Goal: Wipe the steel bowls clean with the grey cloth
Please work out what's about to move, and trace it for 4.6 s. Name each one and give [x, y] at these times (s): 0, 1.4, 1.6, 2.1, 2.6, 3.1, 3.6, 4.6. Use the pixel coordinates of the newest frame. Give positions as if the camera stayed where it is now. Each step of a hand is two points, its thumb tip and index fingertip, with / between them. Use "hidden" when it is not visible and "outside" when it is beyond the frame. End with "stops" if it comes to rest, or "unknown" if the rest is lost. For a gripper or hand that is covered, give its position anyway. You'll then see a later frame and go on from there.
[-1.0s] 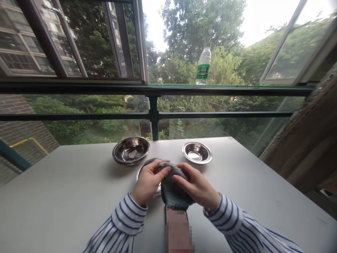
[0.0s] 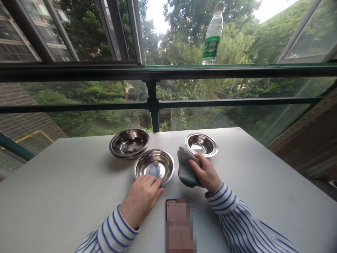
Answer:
small steel bowl: [154, 167] [153, 157] [156, 159] [154, 154] [158, 168] [161, 168] [159, 169] [163, 156]
grey cloth: [187, 169] [184, 161] [169, 151] [158, 165] [164, 158] [165, 157] [163, 157] [158, 163]
left hand: [161, 188]/[163, 183] [148, 155]/[148, 152] [152, 158]/[154, 155] [153, 165]/[154, 159] [155, 170]/[157, 164] [157, 173]/[158, 165] [154, 171]/[156, 165] [151, 171]/[154, 164]
right hand: [190, 160]/[189, 161] [189, 159]/[185, 151] [174, 163]/[171, 153] [164, 177]/[158, 164] [169, 174]/[164, 160] [171, 169]/[166, 156] [168, 174]/[162, 161] [162, 180]/[154, 169]

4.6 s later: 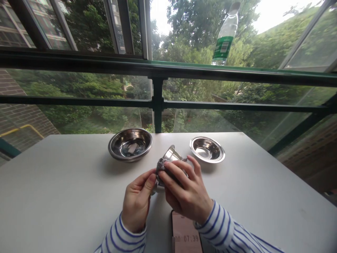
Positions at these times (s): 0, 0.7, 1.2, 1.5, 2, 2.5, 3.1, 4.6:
small steel bowl: [170, 160] [164, 173] [166, 173] [166, 173] [167, 172] [163, 160] [163, 160] [166, 163]
grey cloth: [162, 167] [174, 161] [177, 160] [167, 162] [177, 158] [161, 172] [161, 174] [164, 171]
left hand: [155, 176]/[157, 168] [155, 174]/[156, 167] [156, 176]/[157, 169] [155, 177]/[157, 169] [155, 178]/[156, 170] [152, 177]/[155, 168] [154, 180]/[155, 170] [162, 187]/[164, 170]
right hand: [167, 187]/[159, 174] [180, 173]/[173, 159] [182, 170]/[175, 157] [173, 180]/[167, 166] [183, 170]/[176, 154] [166, 196]/[154, 186] [168, 194]/[156, 186] [170, 196]/[161, 183]

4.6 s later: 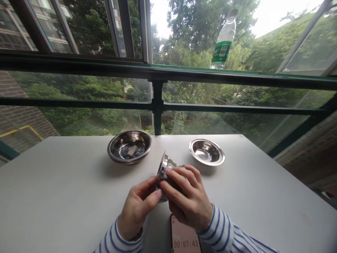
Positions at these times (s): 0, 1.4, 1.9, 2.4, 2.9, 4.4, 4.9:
small steel bowl: [166, 166] [169, 163] [168, 184] [173, 181] [169, 165] [167, 168] [163, 175]
grey cloth: [164, 174] [164, 173] [171, 170] [180, 164] [165, 176] [164, 172] [167, 169]
left hand: [161, 190]/[164, 173] [157, 185]/[161, 169] [161, 192]/[167, 175] [164, 195]/[171, 179] [157, 187]/[161, 178] [157, 181]/[161, 174] [155, 179]/[159, 171]
right hand: [169, 199]/[160, 186] [174, 194]/[164, 181] [180, 186]/[170, 171] [188, 176]/[180, 161] [171, 201]/[158, 190] [176, 191]/[165, 180] [177, 190]/[166, 179]

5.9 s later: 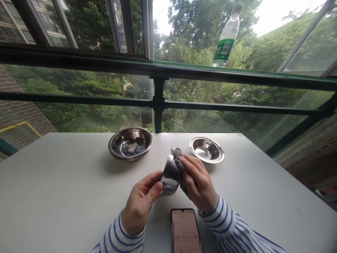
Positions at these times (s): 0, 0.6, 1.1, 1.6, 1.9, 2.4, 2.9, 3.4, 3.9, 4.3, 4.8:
small steel bowl: [171, 174] [168, 161] [169, 177] [168, 174] [175, 176] [168, 174] [168, 163] [172, 161] [172, 179] [172, 166] [169, 173]
grey cloth: [180, 162] [164, 171] [170, 166] [170, 169] [183, 162] [173, 165] [162, 175] [166, 171] [177, 166] [169, 169] [170, 166]
left hand: [162, 183]/[165, 172] [160, 181]/[163, 167] [162, 186]/[168, 173] [164, 186]/[169, 173] [169, 192]/[174, 178] [163, 186]/[168, 173] [157, 180]/[161, 167] [158, 182]/[161, 171] [162, 186]/[166, 175] [160, 185]/[163, 172] [159, 182]/[161, 171]
right hand: [188, 172]/[179, 158] [170, 195]/[159, 183] [178, 186]/[169, 172] [177, 189]/[168, 175] [189, 172]/[181, 158] [179, 186]/[170, 171] [171, 199]/[159, 188] [176, 190]/[165, 178] [182, 178]/[174, 165] [178, 188]/[168, 176] [180, 187]/[170, 174]

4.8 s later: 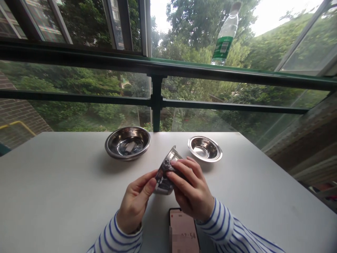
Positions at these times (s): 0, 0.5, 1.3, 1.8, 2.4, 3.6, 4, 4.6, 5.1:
small steel bowl: [166, 172] [164, 171] [164, 162] [164, 162] [172, 176] [166, 164] [164, 178] [167, 180] [166, 163]
grey cloth: [167, 166] [166, 164] [162, 170] [161, 174] [179, 161] [160, 176] [170, 165] [170, 167] [162, 173]
left hand: [156, 181]/[159, 171] [154, 176]/[158, 166] [157, 185]/[160, 166] [158, 186]/[161, 173] [162, 193]/[169, 179] [155, 184]/[162, 172] [157, 184]/[161, 170] [158, 185]/[164, 172] [157, 185]/[161, 170]
right hand: [178, 186]/[167, 173] [176, 185]/[166, 173] [175, 192]/[162, 182] [170, 196]/[158, 184] [184, 173]/[175, 159] [170, 197]/[158, 186] [179, 184]/[168, 170] [180, 184]/[170, 170] [171, 195]/[160, 182]

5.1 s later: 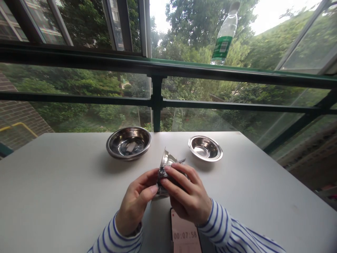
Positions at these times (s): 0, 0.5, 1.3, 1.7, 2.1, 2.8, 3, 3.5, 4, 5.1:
small steel bowl: [166, 162] [169, 177] [176, 174] [172, 173] [166, 172] [165, 162] [171, 175] [171, 177] [173, 176] [165, 162]
grey cloth: [163, 173] [173, 164] [190, 174] [184, 166] [176, 161] [161, 175] [178, 160] [177, 163] [179, 161] [164, 172]
left hand: [158, 184]/[162, 170] [163, 187]/[167, 174] [160, 191]/[166, 178] [157, 185]/[161, 172] [155, 178]/[158, 166] [153, 181]/[160, 168] [164, 190]/[173, 176] [164, 190]/[173, 176] [164, 191]/[173, 177] [157, 188]/[163, 173]
right hand: [172, 194]/[161, 182] [179, 183]/[168, 167] [193, 164]/[184, 152] [187, 171]/[179, 158] [183, 177]/[174, 164] [170, 195]/[159, 185] [185, 175]/[176, 159] [183, 179]/[174, 162] [185, 176]/[176, 161] [173, 195]/[162, 183]

